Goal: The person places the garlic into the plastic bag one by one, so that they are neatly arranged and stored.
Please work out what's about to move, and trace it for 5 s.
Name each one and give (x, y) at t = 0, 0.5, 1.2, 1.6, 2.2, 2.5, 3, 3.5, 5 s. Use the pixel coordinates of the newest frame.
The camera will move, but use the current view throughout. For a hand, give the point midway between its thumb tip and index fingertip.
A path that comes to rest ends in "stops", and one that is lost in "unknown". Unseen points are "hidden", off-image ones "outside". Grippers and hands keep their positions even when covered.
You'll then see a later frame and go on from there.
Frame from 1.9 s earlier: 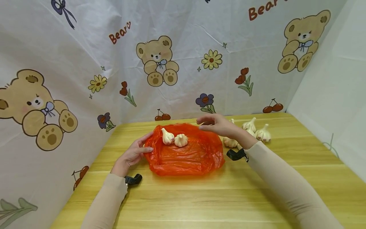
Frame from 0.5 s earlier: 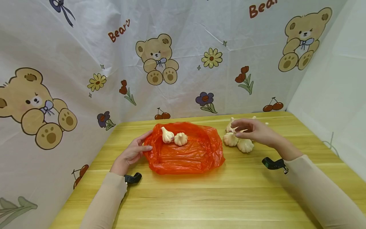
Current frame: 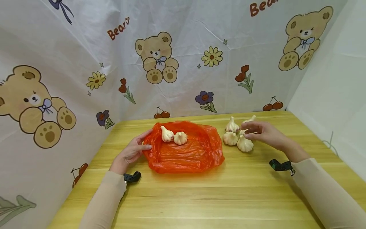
white garlic bulb: (245, 144) (245, 144) (244, 146) (245, 146) (246, 146) (246, 146) (245, 144) (243, 140) (219, 127)
right hand: (246, 131) (245, 137) (246, 144) (248, 145) (249, 146) (250, 146) (249, 145) (247, 144) (222, 131)

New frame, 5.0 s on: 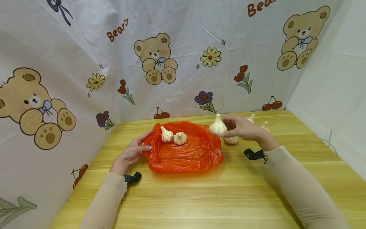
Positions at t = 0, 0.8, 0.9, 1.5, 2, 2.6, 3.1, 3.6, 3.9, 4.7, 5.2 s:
white garlic bulb: (218, 127) (194, 118) (191, 118) (183, 121) (186, 126) (189, 129) (192, 134) stops
right hand: (221, 131) (195, 122) (192, 121) (184, 126) (187, 128) (190, 133) (192, 132) (192, 131) (193, 130) (198, 123) (208, 124)

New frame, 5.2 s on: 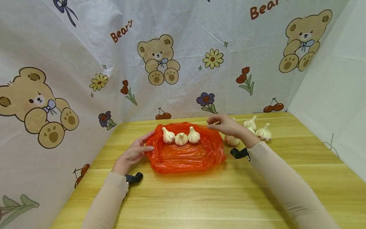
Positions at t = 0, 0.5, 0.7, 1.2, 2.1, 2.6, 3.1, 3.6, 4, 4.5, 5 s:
white garlic bulb: (232, 140) (232, 140) (232, 140) (232, 140) (232, 140) (232, 140) (233, 135) (232, 131) (226, 127) (216, 120) (207, 117)
right hand: (210, 125) (226, 124) (230, 127) (232, 131) (232, 138) (232, 139) (232, 134) (231, 130) (225, 125) (216, 118) (206, 115)

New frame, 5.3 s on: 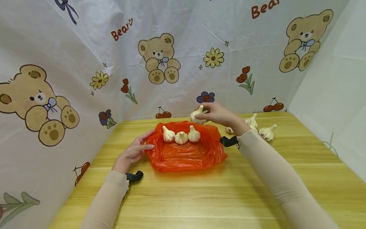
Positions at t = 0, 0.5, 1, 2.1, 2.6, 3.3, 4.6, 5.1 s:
white garlic bulb: (198, 116) (183, 124) (173, 130) (166, 142) (168, 146) stops
right hand: (197, 116) (182, 124) (172, 130) (164, 141) (167, 144) (168, 141) (174, 132) (181, 127)

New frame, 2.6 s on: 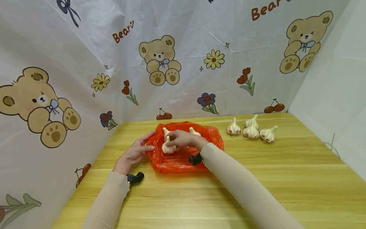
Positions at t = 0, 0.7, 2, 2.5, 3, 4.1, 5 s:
right hand: (168, 145) (169, 142) (175, 133) (182, 128) (192, 127) (225, 129) (258, 126)

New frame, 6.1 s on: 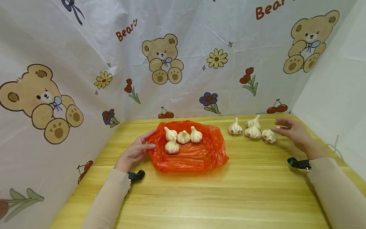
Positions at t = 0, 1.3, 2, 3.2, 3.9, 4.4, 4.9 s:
white garlic bulb: (269, 135) (269, 134) (270, 134) (260, 127) (246, 124) (232, 117) (215, 115)
right hand: (277, 125) (269, 135) (270, 134) (261, 128) (246, 125) (233, 120) (215, 117)

